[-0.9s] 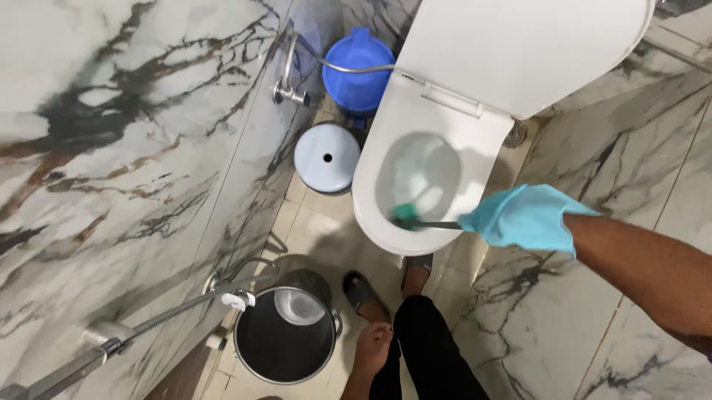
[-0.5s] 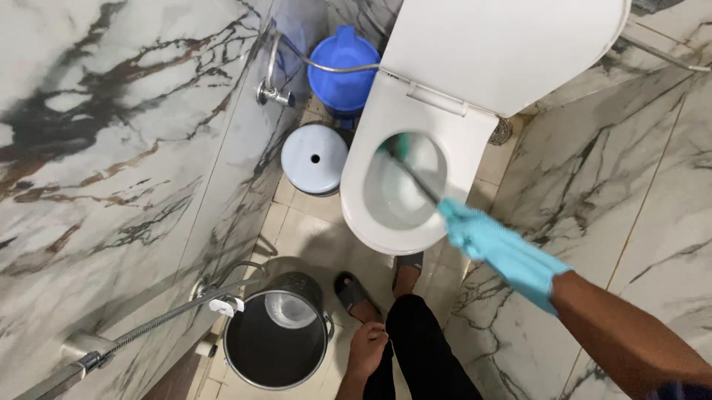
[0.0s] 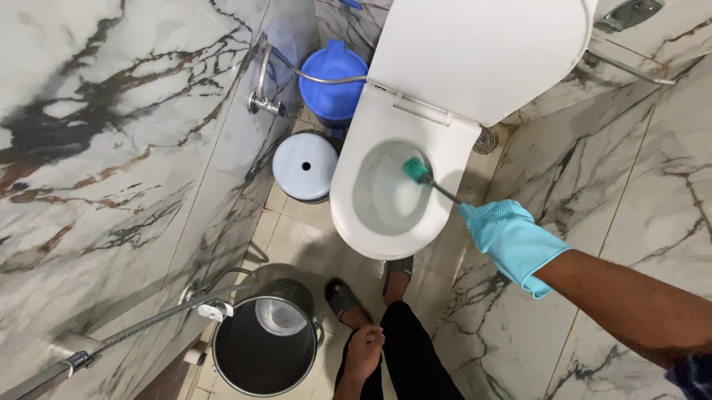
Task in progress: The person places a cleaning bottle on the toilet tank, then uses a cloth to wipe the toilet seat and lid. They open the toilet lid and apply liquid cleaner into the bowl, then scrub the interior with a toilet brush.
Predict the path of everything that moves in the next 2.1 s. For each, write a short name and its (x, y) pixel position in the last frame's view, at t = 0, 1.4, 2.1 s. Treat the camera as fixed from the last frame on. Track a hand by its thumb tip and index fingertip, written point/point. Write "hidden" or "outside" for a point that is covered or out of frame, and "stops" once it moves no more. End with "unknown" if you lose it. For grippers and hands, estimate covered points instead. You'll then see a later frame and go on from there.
toilet brush with green bristles: (438, 188) (410, 198) (426, 175)
right hand: (482, 253)/(462, 236) (441, 222)/(432, 205) (460, 200)/(454, 197)

